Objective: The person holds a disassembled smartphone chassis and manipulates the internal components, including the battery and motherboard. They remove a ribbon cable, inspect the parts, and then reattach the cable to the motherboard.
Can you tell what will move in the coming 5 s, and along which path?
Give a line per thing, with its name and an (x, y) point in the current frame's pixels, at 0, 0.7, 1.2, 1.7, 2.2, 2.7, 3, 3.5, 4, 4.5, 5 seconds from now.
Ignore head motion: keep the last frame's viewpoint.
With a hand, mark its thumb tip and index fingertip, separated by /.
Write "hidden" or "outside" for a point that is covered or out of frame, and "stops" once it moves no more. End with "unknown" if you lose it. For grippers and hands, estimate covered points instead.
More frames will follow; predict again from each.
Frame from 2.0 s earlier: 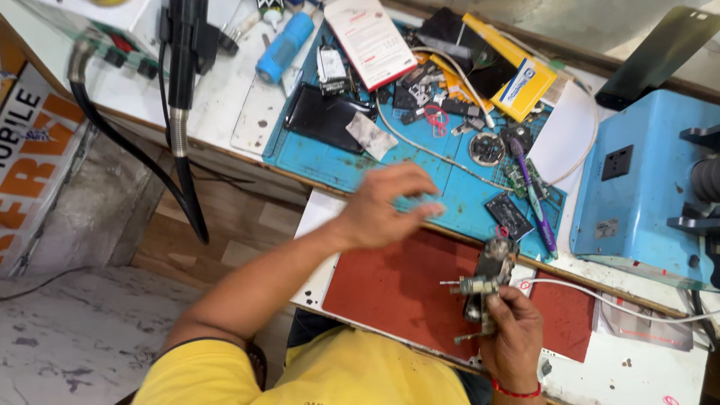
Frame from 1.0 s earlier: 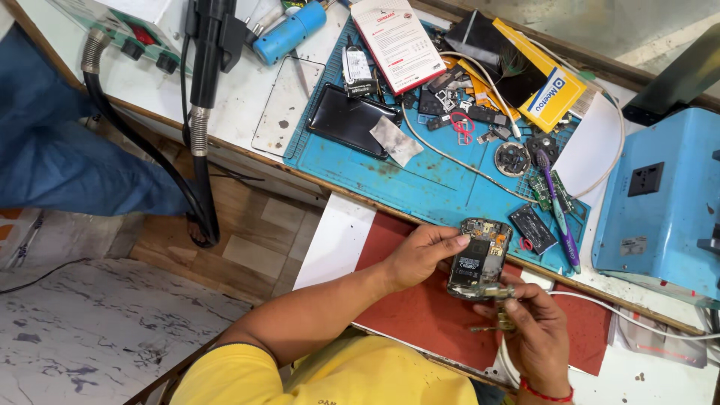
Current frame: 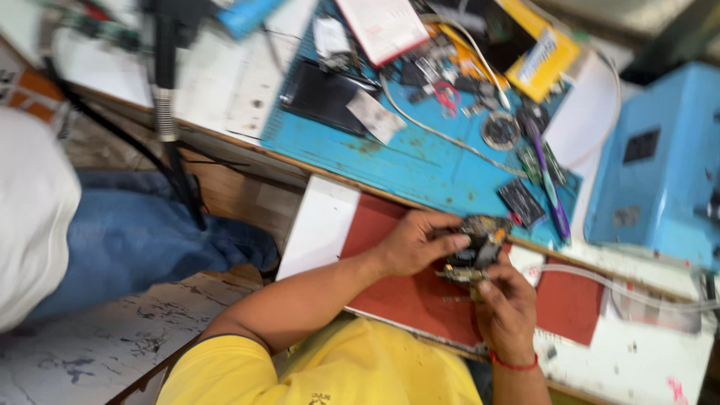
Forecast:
open smartphone chassis with battery: (476, 245) (480, 249) (476, 250) (477, 251) (478, 252) (442, 206) (410, 240) (410, 265) stops
L-shaped phone motherboard: (465, 275) (480, 280) (538, 282) (506, 281) (507, 284) (516, 266) (481, 276) (455, 264) stops
left hand: (461, 242)/(475, 233) (459, 245)/(472, 228) (457, 243)/(470, 226) (460, 247)/(472, 230) (459, 249)/(472, 230) (426, 209)/(430, 191) (397, 232)/(402, 211) (398, 261)/(397, 228) (399, 252)/(402, 227) (394, 254)/(401, 230) (393, 255)/(401, 231)
right hand: (480, 284)/(482, 276) (504, 286)/(504, 280) (558, 285)/(556, 271) (522, 287)/(529, 279) (527, 292)/(525, 283) (521, 308)/(532, 277) (494, 314)/(498, 282) (471, 304)/(476, 280) (567, 360)/(584, 337) (568, 351)/(584, 331) (562, 351)/(580, 335)

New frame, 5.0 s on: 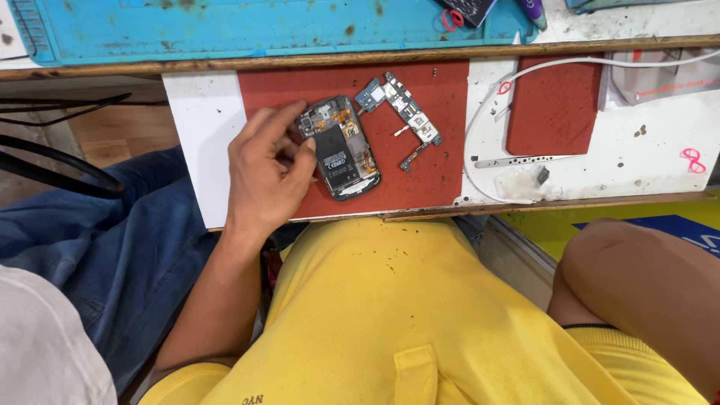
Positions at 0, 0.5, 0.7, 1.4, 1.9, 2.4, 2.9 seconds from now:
open smartphone chassis with battery: (339, 147) (333, 150) (333, 150) (330, 160) (322, 155) (316, 153) (301, 156)
L-shaped phone motherboard: (408, 109) (408, 109) (408, 109) (405, 119) (418, 117) (407, 152) (408, 141)
left hand: (307, 142)/(304, 103) (276, 127)/(280, 101) (261, 134)/(261, 109) (351, 221)/(301, 127) (356, 209)/(295, 124) (348, 190)/(305, 129) (317, 170)/(293, 142)
right hand: (557, 187)/(581, 160) (509, 306)/(521, 287) (462, 314)/(464, 296) (415, 151)/(430, 134) (432, 152)/(440, 132) (442, 164)/(430, 152) (447, 147)/(433, 137)

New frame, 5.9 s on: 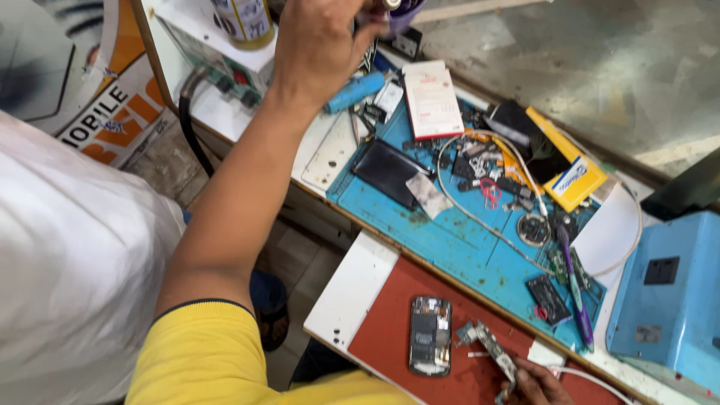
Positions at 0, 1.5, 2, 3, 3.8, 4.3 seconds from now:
L-shaped phone motherboard: (493, 349) (479, 359) (480, 358) (476, 359) (476, 365) (480, 366)
purple and pink tool holder cup: (399, 11) (324, 149) stops
crumpled white cloth: hidden (297, 117) (307, 103) (330, 126) stops
left hand: (382, 33)/(371, 11) (290, 88)/(285, 102) (288, 76)/(286, 82) unknown
right hand: (520, 370)/(514, 359) (507, 386)/(502, 372) (507, 384)/(502, 369) (503, 386)/(500, 371) (507, 393)/(504, 380) (509, 395)/(506, 381)

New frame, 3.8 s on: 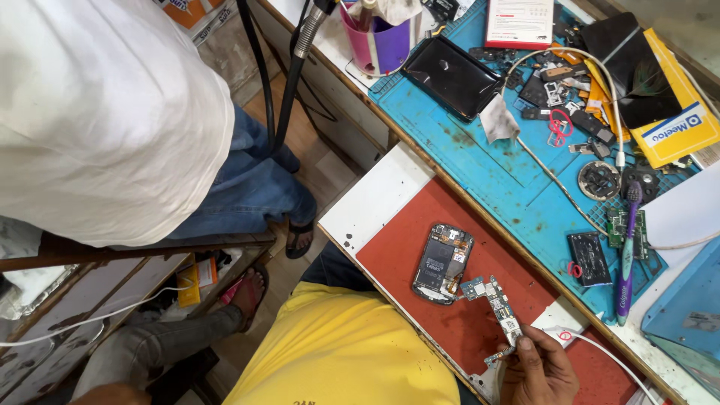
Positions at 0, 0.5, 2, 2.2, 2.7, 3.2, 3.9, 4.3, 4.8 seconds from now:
open smartphone chassis with battery: (442, 263) (442, 263) (451, 253) (449, 255) (462, 255) (472, 255) (475, 257) (478, 259) (531, 232)
L-shaped phone motherboard: (502, 308) (505, 310) (515, 315) (513, 317) (505, 312) (489, 291) (486, 282) (485, 281) (596, 313)
left hand: (263, 252)/(268, 256) (258, 242)/(267, 249) (435, 269)/(444, 216) (435, 271)/(441, 221) (452, 262)/(460, 223) (465, 257)/(471, 236) (468, 262)/(472, 239) (470, 264)/(474, 241) (520, 226)/(534, 208)
right hand: (527, 342)/(528, 330) (529, 343)/(530, 331) (534, 354)/(535, 342) (533, 356)/(534, 343) (523, 352)/(524, 336) (507, 335)/(506, 317) (492, 321)/(499, 307) (488, 318)/(495, 304) (572, 346)/(599, 327)

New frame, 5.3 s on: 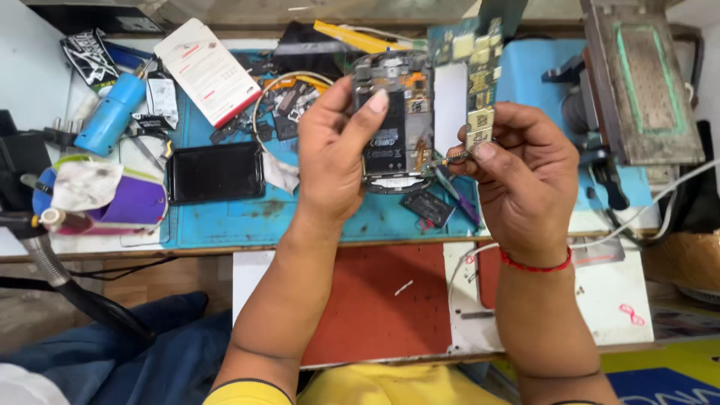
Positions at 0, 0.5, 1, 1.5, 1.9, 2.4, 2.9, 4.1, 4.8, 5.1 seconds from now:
open smartphone chassis with battery: (394, 121) (375, 30) (354, 58) (344, 59) (341, 58) (343, 62) (333, 124) (331, 297) (331, 297) (337, 285)
L-shaped phone motherboard: (481, 84) (520, 27) (471, 53) (433, 86) (439, 91) (440, 92) (498, 67) (488, 135) (495, 109) (497, 104)
left hand: (387, 102)/(394, 80) (356, 33)/(384, 11) (327, 47)/(372, 36) (332, 50)/(366, 22) (321, 52)/(357, 17) (316, 55)/(357, 16) (331, 88)/(356, 74) (270, 239)/(257, 226) (201, 250)/(202, 247) (362, 291)/(325, 252)
right hand: (489, 146)/(491, 115) (499, 109)/(517, 62) (485, 112)/(484, 76) (466, 139)/(460, 93) (464, 141)/(464, 100) (469, 148)/(467, 104) (511, 133)/(517, 77) (512, 124)/(511, 97) (523, 120)/(519, 102) (532, 126)/(528, 110)

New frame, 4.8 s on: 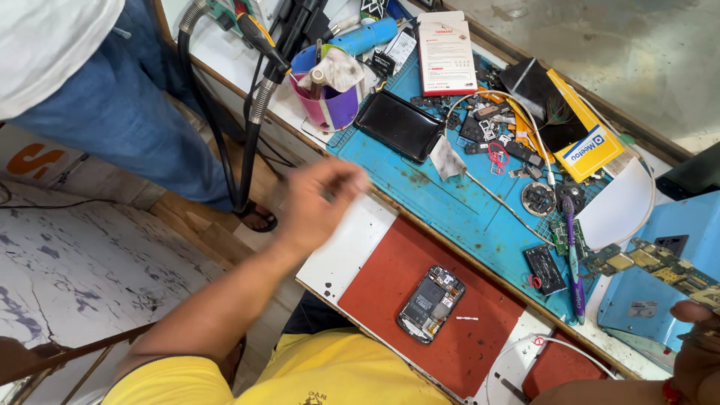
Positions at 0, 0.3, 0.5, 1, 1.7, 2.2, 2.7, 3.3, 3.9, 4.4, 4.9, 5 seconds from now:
open smartphone chassis with battery: (431, 304) (432, 294) (435, 292) (436, 297) (693, 122) (690, 87) (701, 86) (694, 92) (677, 98) (675, 107) stops
L-shaped phone motherboard: (675, 271) (682, 269) (676, 277) (673, 299) (709, 221) (677, 185) (657, 156) (662, 147) (648, 152) (652, 148) (661, 141) (659, 141)
left hand: (366, 186)/(365, 184) (433, 314)/(425, 260) (432, 321)/(435, 255) (439, 298)/(448, 268) (621, 109)/(657, 93) (585, 63)/(654, 50) (595, 56)/(686, 52) (601, 56)/(698, 61) (599, 67)/(687, 65) (603, 69)/(686, 75) (603, 68)/(689, 74) (605, 67)/(692, 72)
right hand: (698, 301)/(707, 284) (703, 312)/(710, 297) (706, 328)/(710, 314) (711, 347)/(711, 334) outside (680, 272)/(705, 242) (616, 241)/(672, 213) (612, 235)/(671, 209) (605, 232)/(656, 206) (591, 223)/(644, 204) (588, 214)/(639, 200) (586, 212)/(637, 198)

